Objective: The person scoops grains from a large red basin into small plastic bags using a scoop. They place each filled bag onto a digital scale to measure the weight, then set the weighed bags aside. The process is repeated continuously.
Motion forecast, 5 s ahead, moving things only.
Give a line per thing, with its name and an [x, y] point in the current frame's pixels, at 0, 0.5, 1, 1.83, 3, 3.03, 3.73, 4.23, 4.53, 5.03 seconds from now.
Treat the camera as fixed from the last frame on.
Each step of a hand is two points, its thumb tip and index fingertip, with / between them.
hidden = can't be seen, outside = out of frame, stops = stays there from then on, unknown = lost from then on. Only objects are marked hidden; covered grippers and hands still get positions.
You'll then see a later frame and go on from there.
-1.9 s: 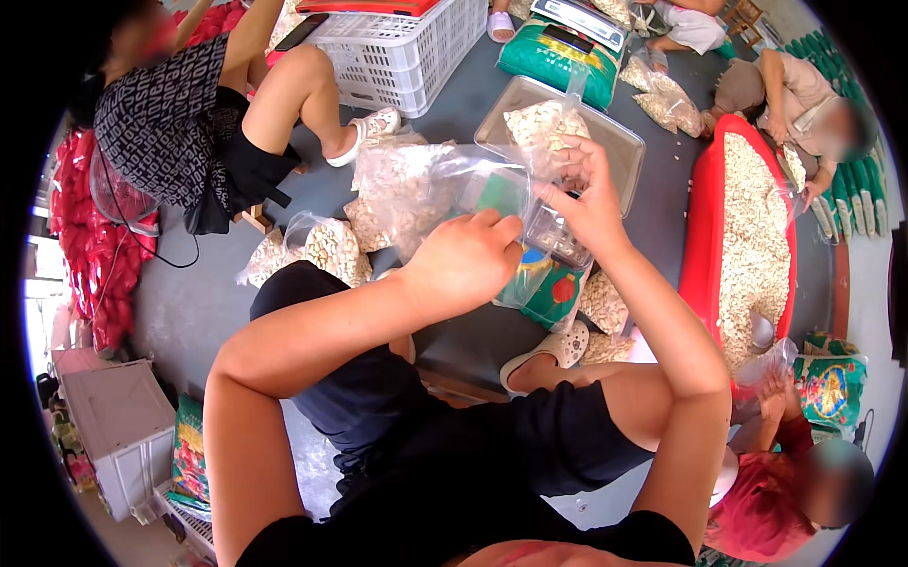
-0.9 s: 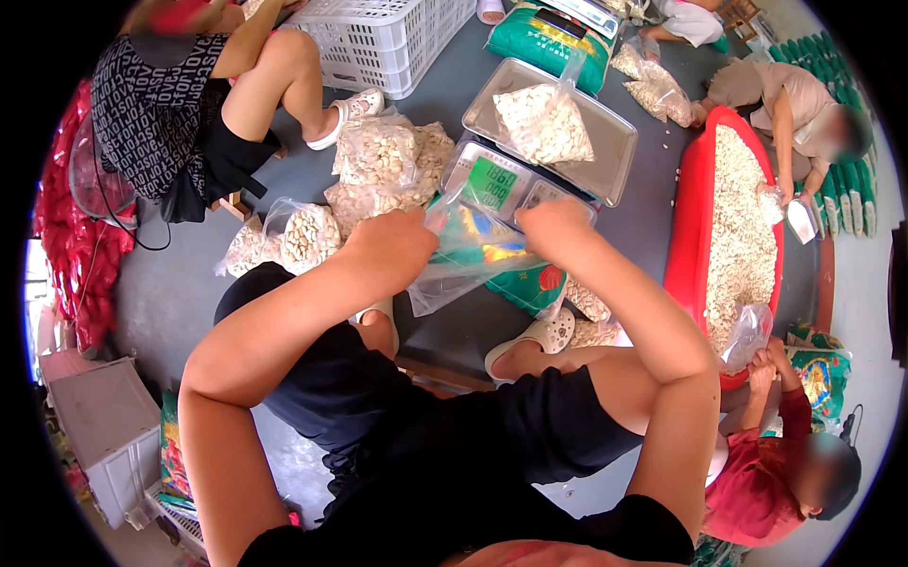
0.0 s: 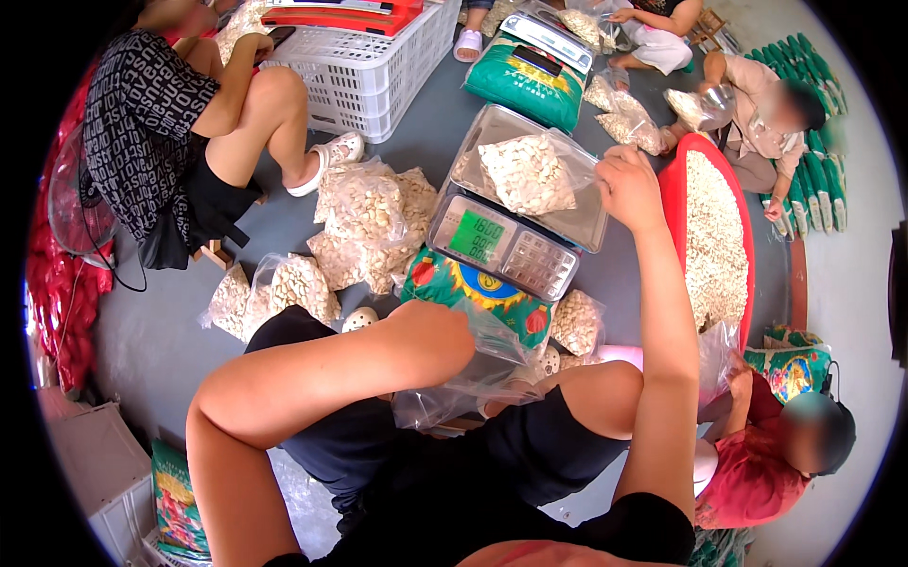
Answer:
mostly empty clear plastic bag: [475, 371] [474, 371] [458, 357] [452, 338] [448, 366] [451, 363] [480, 322] [473, 339] [480, 337] [473, 343]
left hand: [434, 360]/[437, 355] [428, 371]/[426, 367] [415, 365]/[411, 362] [398, 347]/[408, 340] [447, 328]/[468, 331] [445, 323]/[468, 325] [446, 309]/[478, 296] [442, 334]/[470, 311] [451, 336]/[461, 293] [467, 342]/[454, 285]
right hand: [601, 181]/[603, 177] [530, 170]/[530, 170] [525, 158]/[541, 138] [552, 136]/[547, 149] [460, 356]/[470, 350] [466, 350]/[476, 346] [546, 116]/[567, 113] [597, 115]/[589, 153] [522, 211]/[541, 244] [459, 309]/[458, 327]

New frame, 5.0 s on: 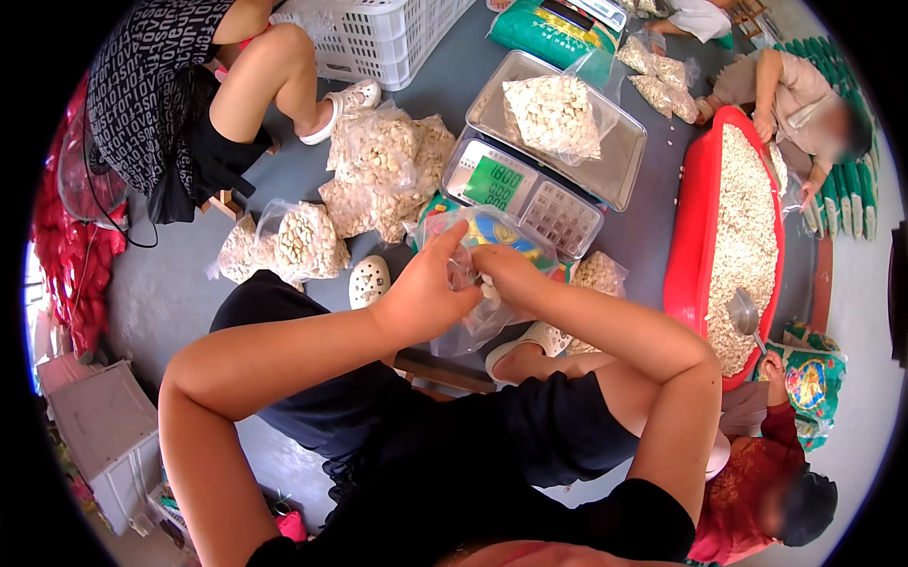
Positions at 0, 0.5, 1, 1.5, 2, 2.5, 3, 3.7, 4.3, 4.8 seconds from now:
mostly empty clear plastic bag: [480, 298] [466, 303] [435, 345] [433, 332] [428, 355] [372, 303] [407, 266] [530, 294] [527, 268] [452, 287]
filled clear bag of seeds: [555, 115] [555, 115] [555, 115] [562, 107] [354, 179] [341, 206] stops
left hand: [472, 296]/[462, 233] [419, 320]/[444, 298] [434, 334]/[440, 325] [429, 314]/[436, 303] [432, 347]/[442, 339] [401, 366]/[409, 357] [384, 244]/[420, 213] [477, 271]/[496, 274] [486, 277]/[470, 274] [416, 244]/[386, 248]
right hand: [467, 259]/[466, 280] [514, 300]/[498, 276] [585, 80]/[594, 101] [587, 55]/[595, 71] [372, 95]/[378, 123] [326, 185]/[333, 188] [414, 224]/[426, 213] [540, 256]/[528, 251] [609, 299]/[622, 289] [606, 283]/[608, 289]

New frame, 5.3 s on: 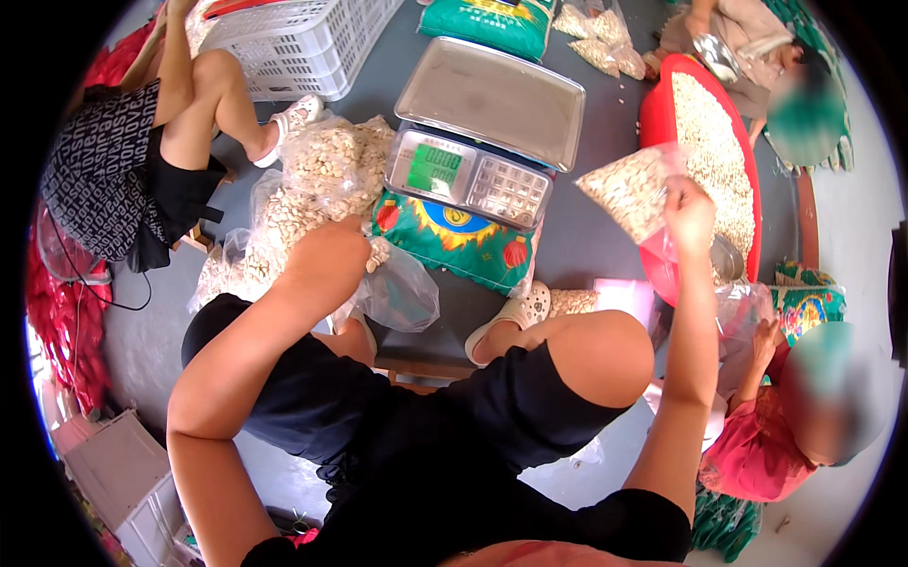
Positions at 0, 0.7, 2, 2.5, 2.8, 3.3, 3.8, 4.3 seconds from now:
mostly empty clear plastic bag: [394, 283] [431, 284] [405, 276] [403, 263] [413, 255] [455, 277] [453, 273] [430, 286]
filled clear bag of seeds: [633, 190] [491, 85] [482, 92] [488, 86] [468, 82] stops
left hand: [343, 261]/[353, 258] [382, 286]/[400, 234] [356, 290]/[369, 230] [355, 262]/[374, 211] [364, 249]/[376, 194] [423, 273]/[442, 206] [406, 281]/[431, 220] [387, 294]/[413, 230]
right hand: [668, 180]/[668, 181] [543, 63]/[546, 79] [494, 77]/[491, 64] [505, 60]/[509, 54] [475, 115]/[471, 106] [406, 261]/[402, 264] [524, 97]/[522, 97] [478, 96]/[476, 62]

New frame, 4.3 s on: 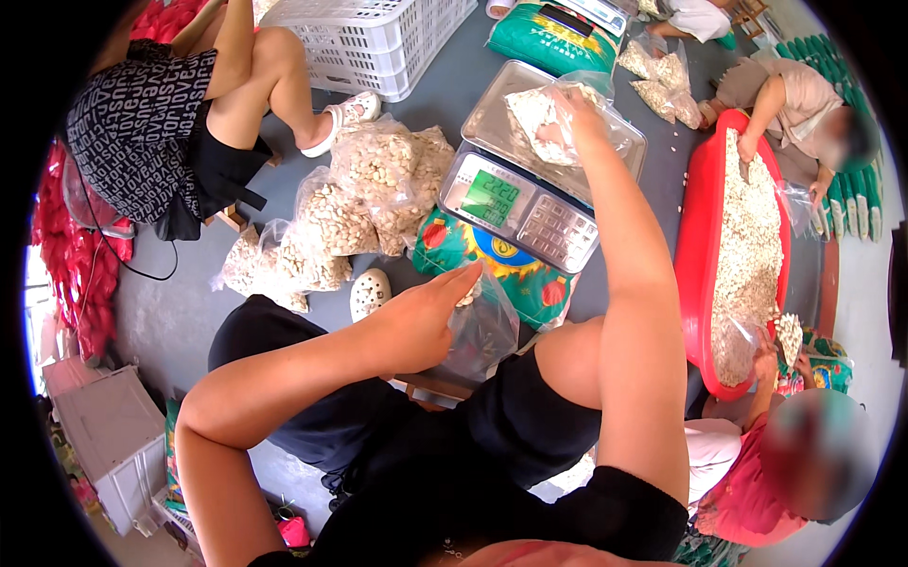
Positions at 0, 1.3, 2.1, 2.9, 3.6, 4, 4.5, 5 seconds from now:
mostly empty clear plastic bag: [482, 326] [481, 301] [502, 293] [485, 305] [486, 311] [497, 307] [518, 315] [512, 286]
filled clear bag of seeds: [546, 120] [560, 130] [560, 130] [553, 122] [561, 123] [567, 127] stops
left hand: [439, 327]/[473, 266] [447, 289]/[465, 231] [456, 295]/[481, 235] [437, 308]/[471, 248] [445, 312]/[474, 250] [454, 302]/[487, 243] [480, 298]/[503, 237] [465, 299]/[487, 236]
right hand: [547, 129]/[549, 93] [561, 156]/[560, 140] [542, 238]/[547, 240] [562, 115]/[571, 105] [593, 100]/[600, 98] [600, 105]/[607, 98] [488, 290]/[491, 287] [551, 241]/[553, 242]

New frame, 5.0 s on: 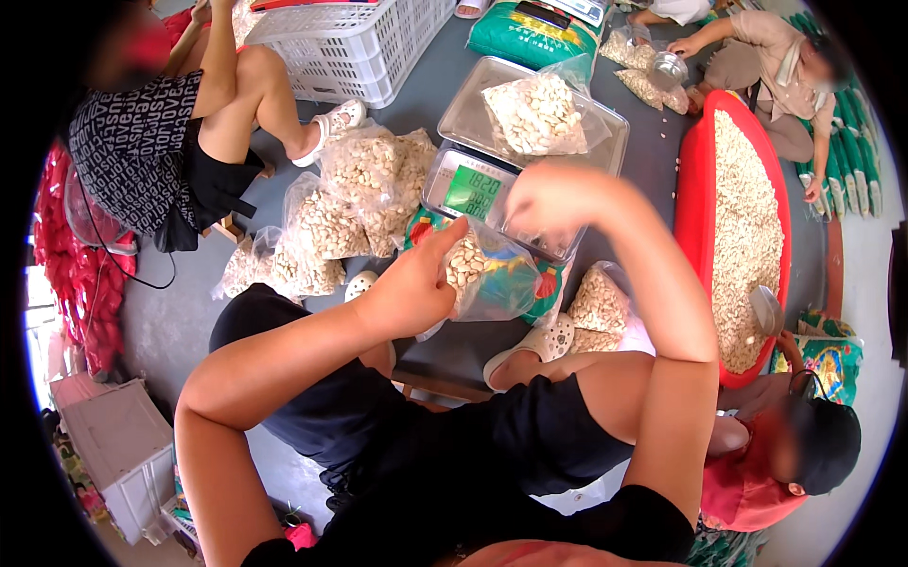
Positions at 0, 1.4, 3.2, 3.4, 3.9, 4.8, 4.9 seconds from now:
mostly empty clear plastic bag: [490, 272] [475, 292] [453, 281] [440, 284] [380, 281] [382, 267] [404, 277]
filled clear bag of seeds: [536, 112] [536, 112] [534, 120] [538, 114] [381, 90] [414, 107] [414, 107]
left hand: [442, 287]/[462, 225] [427, 299]/[450, 238] [408, 302]/[427, 243] [399, 303]/[422, 242] [400, 334]/[424, 260] [382, 329]/[431, 264] [381, 326]/[435, 262]
right hand: [529, 226]/[533, 229] [584, 116]/[582, 115] [531, 86]/[551, 101] [531, 61]/[538, 75] [407, 2]/[413, 16] [517, 109]/[525, 107] [545, 125]/[553, 124]

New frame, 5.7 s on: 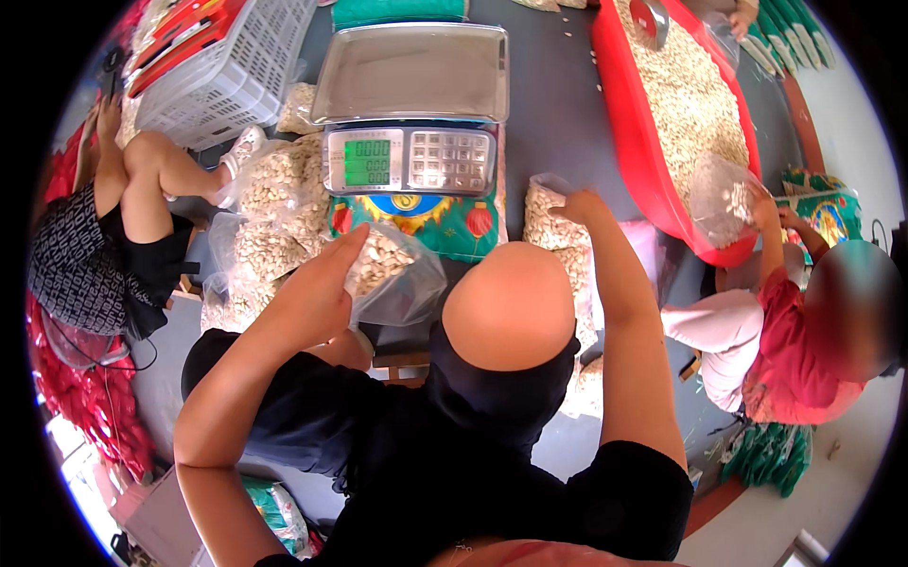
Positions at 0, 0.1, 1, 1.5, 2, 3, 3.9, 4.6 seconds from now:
mostly empty clear plastic bag: [393, 274] [397, 272] [398, 283] [389, 276] [378, 277] [353, 284] [360, 270] [355, 230]
filled clear bag of seeds: [550, 217] [552, 218] [431, 44] [399, 60] [398, 73] [403, 67] [371, 67] [371, 67]
left hand: [334, 288]/[362, 228] [335, 292]/[361, 231] [373, 310]/[385, 250] [370, 290]/[383, 237] [353, 293]/[366, 238] [321, 297]/[337, 234] [336, 272]/[338, 210] [326, 279]/[332, 215]
right hand: [554, 210]/[569, 209] [554, 202]/[567, 206] outside [452, 27]/[465, 28] [418, 59]/[419, 46] [405, 43]/[401, 27] [367, 275]/[357, 263] [434, 44]/[441, 46]

